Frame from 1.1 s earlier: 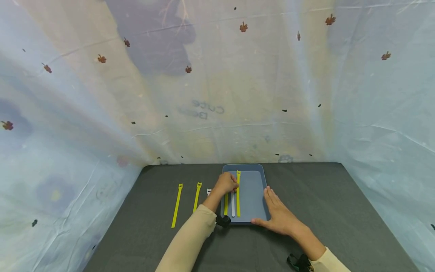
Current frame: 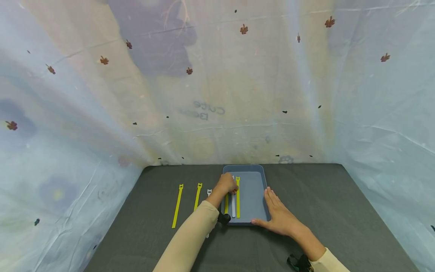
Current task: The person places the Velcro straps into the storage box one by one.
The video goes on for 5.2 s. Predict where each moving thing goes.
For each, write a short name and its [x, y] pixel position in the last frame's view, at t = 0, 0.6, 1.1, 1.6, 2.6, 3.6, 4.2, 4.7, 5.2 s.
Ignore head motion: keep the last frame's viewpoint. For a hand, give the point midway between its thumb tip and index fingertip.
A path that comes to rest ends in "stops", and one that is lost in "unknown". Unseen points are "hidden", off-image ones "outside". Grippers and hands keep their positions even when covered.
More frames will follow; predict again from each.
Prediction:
left hand: [234, 189] [233, 185] [220, 185] [204, 187] [174, 194] [175, 199] stops

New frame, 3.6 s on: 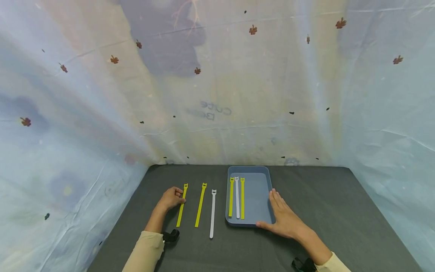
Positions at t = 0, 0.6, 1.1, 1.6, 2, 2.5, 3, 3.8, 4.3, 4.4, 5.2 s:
yellow Velcro strap: [182, 205] [183, 203] [183, 201] [184, 201] [185, 199] [190, 194] [202, 191] [226, 189] [238, 189] [239, 188] [250, 191]
left hand: [180, 198] [180, 198] [179, 198] [180, 198] [183, 196] [188, 190] [199, 187] [223, 184] [235, 183] [237, 183] [246, 185]

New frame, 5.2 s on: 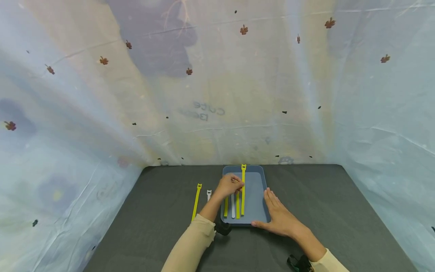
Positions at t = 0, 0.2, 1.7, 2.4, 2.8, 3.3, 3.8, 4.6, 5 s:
left hand: [240, 185] [241, 186] [241, 192] [240, 192] [238, 188] [228, 188] [216, 188] [195, 192] [193, 196]

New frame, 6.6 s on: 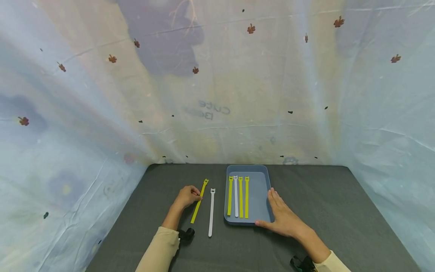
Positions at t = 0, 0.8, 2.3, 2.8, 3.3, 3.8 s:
yellow Velcro strap: [199, 201] [199, 199] [219, 188] [234, 188] [244, 189] [251, 192]
left hand: [197, 198] [195, 196] [215, 183] [230, 183] [241, 183] [247, 186]

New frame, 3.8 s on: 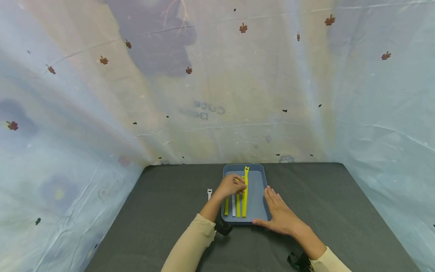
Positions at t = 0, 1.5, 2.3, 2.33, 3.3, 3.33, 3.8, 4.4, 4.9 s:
left hand: [243, 186] [247, 192] [247, 194] [247, 194] [243, 187] [242, 187] [231, 185] [214, 188] [205, 191]

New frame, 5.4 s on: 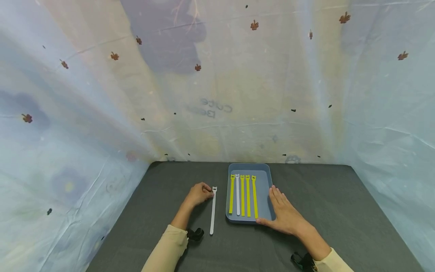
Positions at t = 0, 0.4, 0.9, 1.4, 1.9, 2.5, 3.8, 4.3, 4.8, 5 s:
white Velcro strap: [213, 211] [213, 211] [213, 210] [213, 209] [213, 208] [212, 206] [221, 192] [236, 188] [246, 187] [250, 187]
left hand: [209, 194] [210, 197] [211, 199] [210, 199] [211, 199] [208, 196] [217, 180] [231, 176] [242, 175] [245, 175]

